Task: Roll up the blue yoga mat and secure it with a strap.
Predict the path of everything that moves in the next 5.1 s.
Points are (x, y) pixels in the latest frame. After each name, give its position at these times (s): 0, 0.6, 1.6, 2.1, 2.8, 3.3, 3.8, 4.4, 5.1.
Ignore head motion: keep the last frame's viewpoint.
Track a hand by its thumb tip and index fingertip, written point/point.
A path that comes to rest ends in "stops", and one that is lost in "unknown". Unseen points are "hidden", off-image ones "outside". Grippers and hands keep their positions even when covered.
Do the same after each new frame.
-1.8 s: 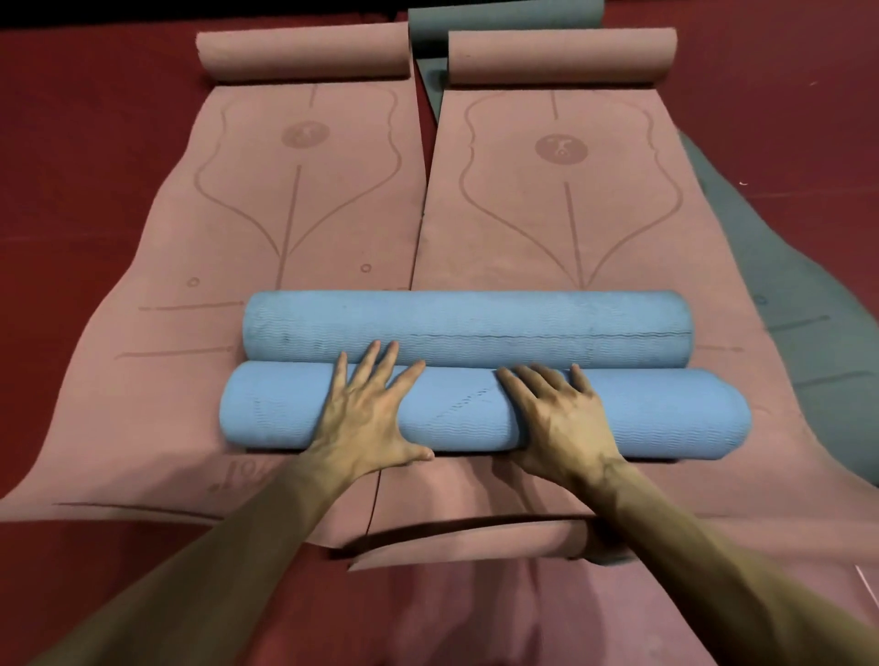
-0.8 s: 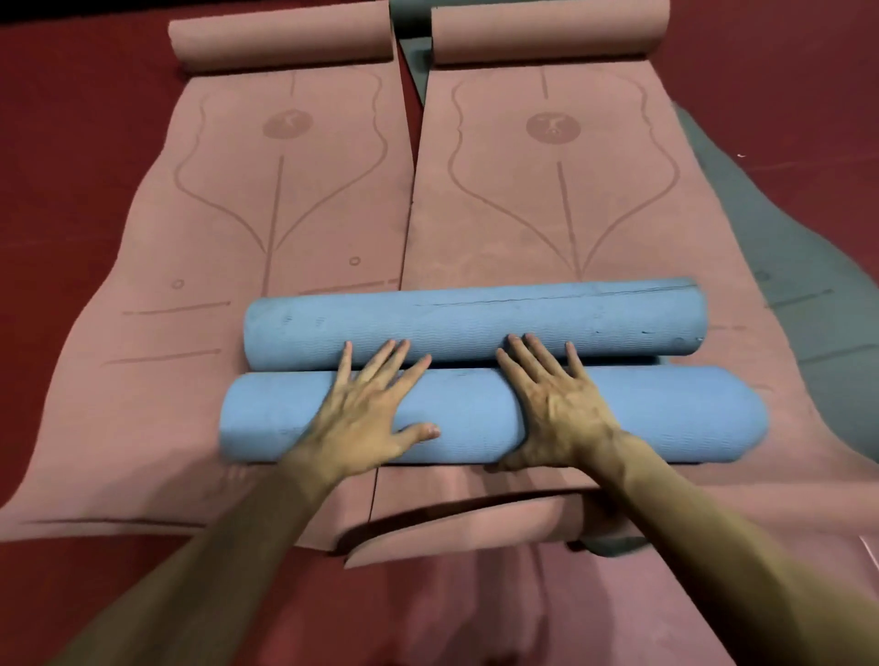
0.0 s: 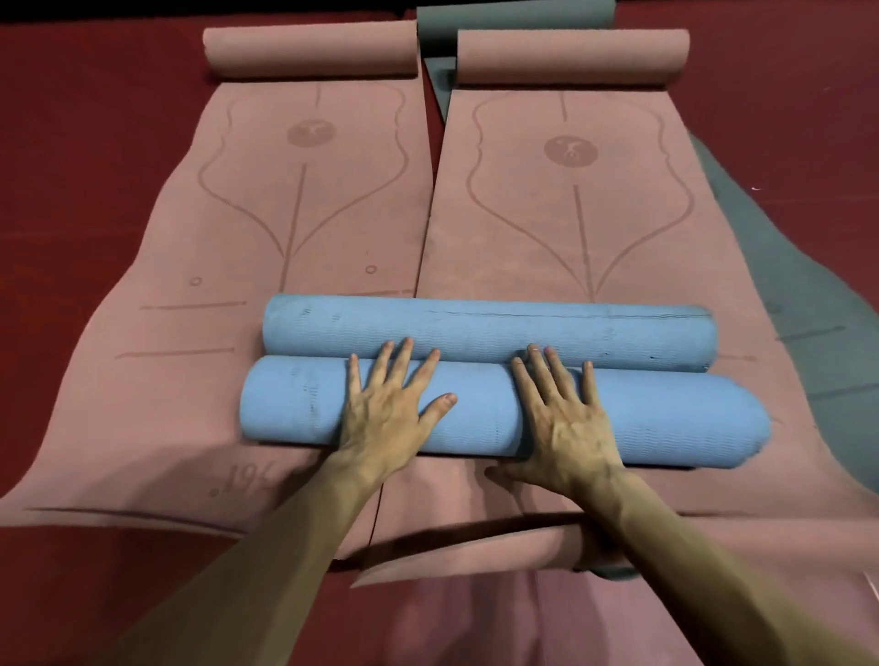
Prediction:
blue yoga mat: (497, 387) (497, 385) (497, 438) (499, 418) (499, 400) (498, 390) (501, 384) (506, 438) (504, 437)
left hand: (447, 394)/(431, 347) (466, 430)/(432, 356) (447, 521)/(444, 410) (469, 464)/(442, 360) (478, 423)/(444, 358) (481, 410)/(444, 343) (483, 422)/(449, 347) (467, 503)/(450, 399) (473, 481)/(455, 361)
right hand: (498, 481)/(523, 369) (501, 473)/(526, 364) (532, 524)/(511, 397) (507, 494)/(525, 366) (499, 475)/(525, 354) (499, 464)/(512, 345) (503, 462)/(520, 343) (526, 501)/(524, 406) (520, 506)/(528, 362)

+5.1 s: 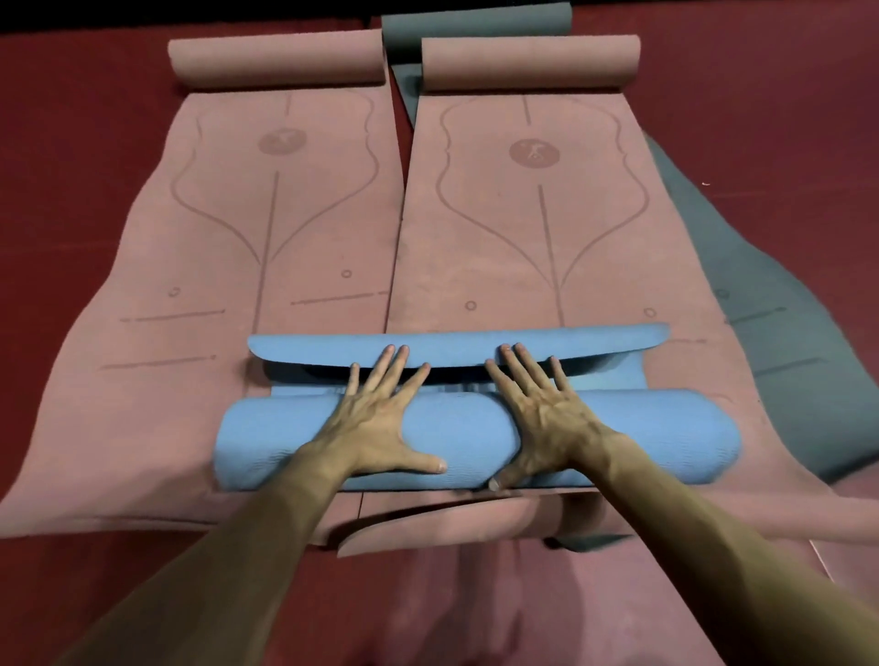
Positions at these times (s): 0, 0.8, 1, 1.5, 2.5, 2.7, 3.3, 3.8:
blue yoga mat: (474, 423) (467, 417) (469, 421) (472, 415) (473, 426) (512, 414) (608, 397) (640, 407)
left hand: (446, 464)/(426, 356) (443, 455)/(415, 337) (443, 458)/(415, 335) (444, 446)/(423, 366) (447, 474)/(440, 389) (494, 458)/(494, 352) (672, 442)/(663, 354) (753, 472)/(818, 406)
right hand: (490, 485)/(494, 352) (472, 423)/(489, 324) (473, 417)/(486, 347) (489, 430)/(492, 370) (534, 489)/(510, 388) (570, 463)/(546, 375) (721, 440)/(731, 383) outside

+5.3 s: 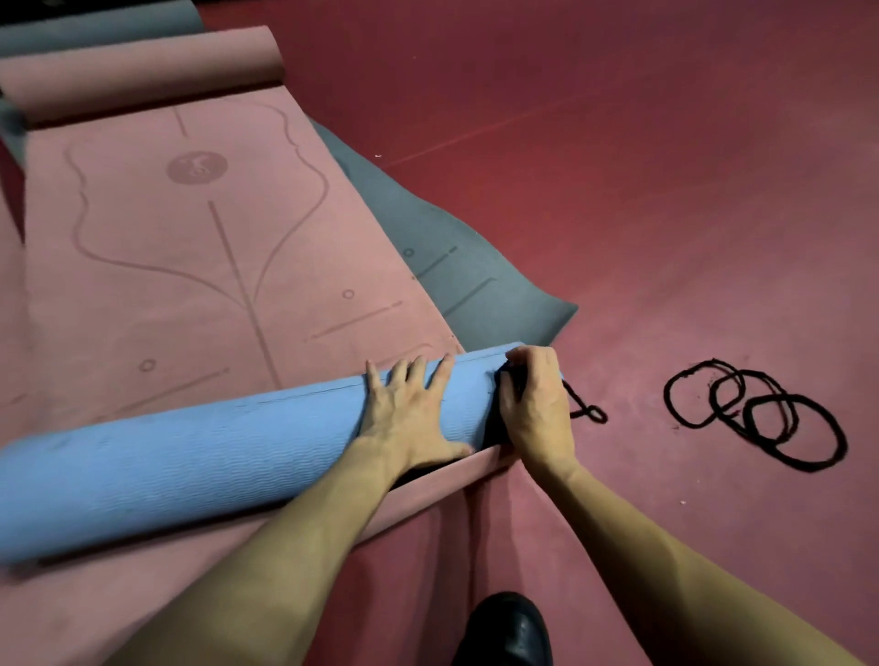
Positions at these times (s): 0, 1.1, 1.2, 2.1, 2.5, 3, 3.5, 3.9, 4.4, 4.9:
blue yoga mat: (275, 446) outside outside hidden hidden hidden hidden hidden hidden hidden
left hand: (473, 443)/(447, 349) (163, 122)/outside unknown

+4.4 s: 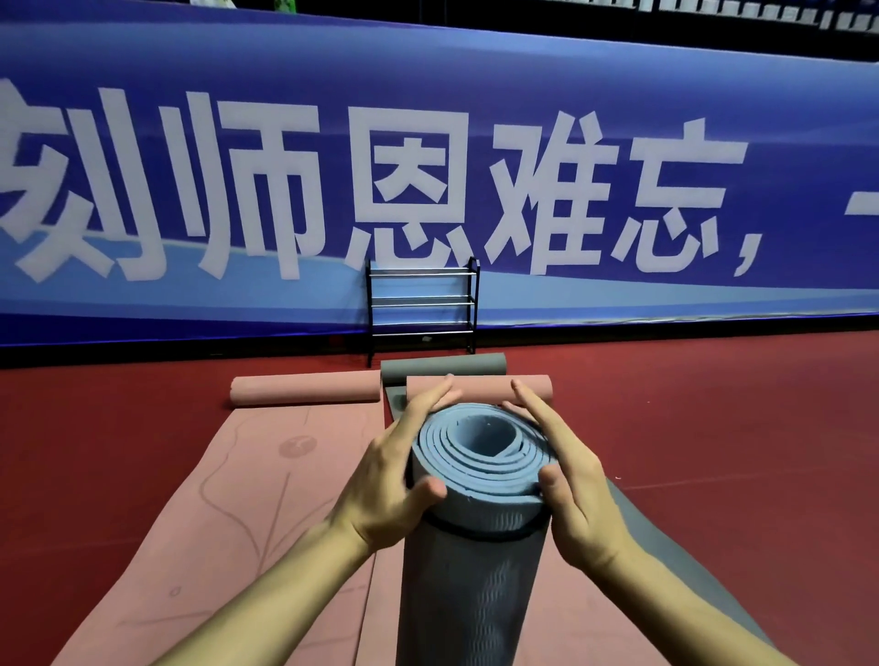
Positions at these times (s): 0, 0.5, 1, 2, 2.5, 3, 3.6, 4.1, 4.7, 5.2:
blue yoga mat: (470, 549) (450, 549) (452, 576) (444, 567) (462, 570) (476, 573) (484, 578) (479, 574) (495, 548) (545, 507)
black elastic strap: (478, 536) (453, 528) (455, 541) (450, 584) (467, 581) (474, 607) (486, 625) (480, 638) (498, 550) (547, 527)
left hand: (449, 465)/(452, 374) (442, 509)/(389, 394) (469, 530)/(396, 421) (448, 567)/(398, 488) (469, 553)/(420, 476) (488, 618)/(444, 518) (486, 615)/(451, 529) (479, 652)/(448, 547) (513, 540)/(469, 488) (564, 519)/(510, 461)
right hand: (536, 440)/(520, 388) (471, 519)/(508, 429) (468, 512)/(502, 436) (466, 524)/(494, 461) (477, 534)/(513, 471) (485, 583)/(501, 528) (486, 621)/(509, 544) (488, 632)/(533, 541) (510, 532)/(520, 497) (560, 506)/(578, 457)

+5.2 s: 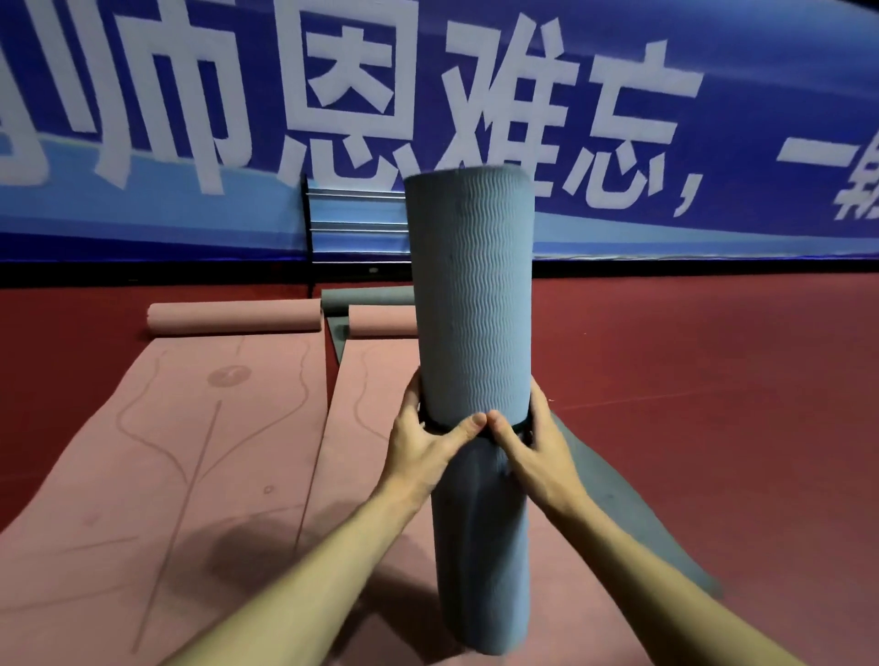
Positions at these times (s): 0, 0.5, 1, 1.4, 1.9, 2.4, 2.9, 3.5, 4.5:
blue yoga mat: (475, 412) (479, 474) (464, 473) (365, 448) (328, 461) (585, 358) (742, 520) (797, 631) (817, 655)
black elastic strap: (475, 431) (476, 520) (463, 518) (370, 450) (336, 452) (576, 343) (732, 475) (784, 579) (797, 584)
left hand: (493, 422)/(443, 370) (479, 524)/(451, 467) (464, 521)/(439, 475) (376, 450)/(326, 403) (341, 454)/(285, 406) (596, 348)/(523, 323) (743, 510)/(699, 462) (808, 644)/(782, 594) outside
right hand: (489, 409)/(511, 363) (480, 520)/(503, 475) (469, 515)/(489, 470) (376, 451)/(392, 431) (336, 456)/(360, 439) (597, 339)/(628, 309) (765, 478)/(785, 477) (802, 608)/(831, 605) outside

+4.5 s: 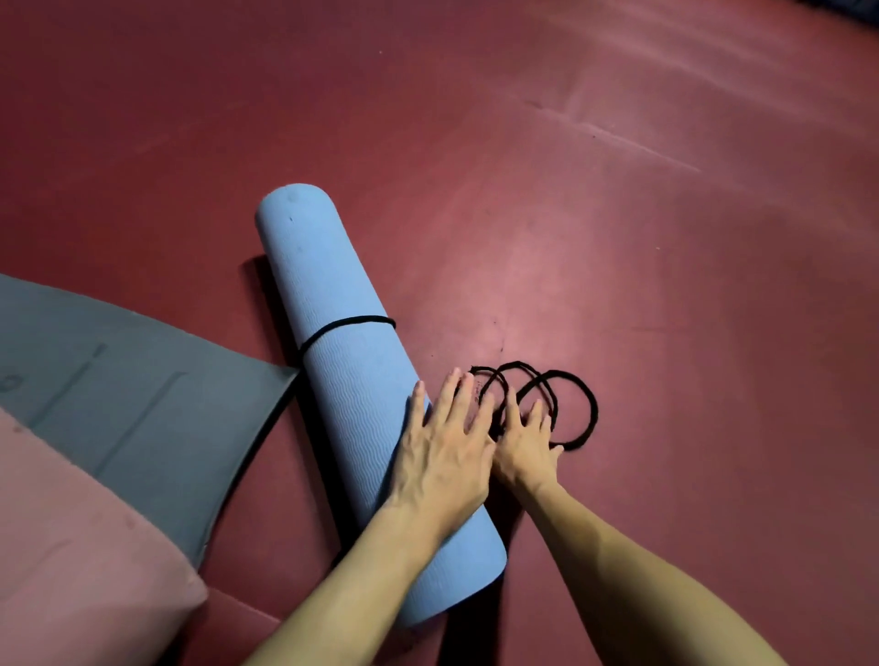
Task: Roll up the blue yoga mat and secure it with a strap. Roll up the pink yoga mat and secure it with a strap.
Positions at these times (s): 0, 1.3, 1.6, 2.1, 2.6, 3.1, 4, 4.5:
blue yoga mat: (371, 398) (371, 398) (370, 397) (403, 383) (423, 374) (338, 530) stops
black elastic strap: (349, 321) (349, 321) (339, 322) (377, 311) (398, 309) (369, 341) stops
bunch of black straps: (533, 402) (218, 589) (220, 500) (279, 469) (304, 488) (263, 580) stops
pink yoga mat: (76, 563) (76, 563) (76, 563) (76, 563) (76, 563) (76, 563) (76, 563) outside
left hand: (481, 446)/(476, 397) outside/(130, 613) outside/(291, 563) (328, 575)/(313, 506) (341, 557)/(377, 481) outside unknown
right hand: (481, 428)/(507, 398) (271, 606)/(284, 579) (333, 553)/(346, 489) (383, 511)/(401, 439) (429, 486)/(441, 419) (190, 583)/(263, 438) unknown

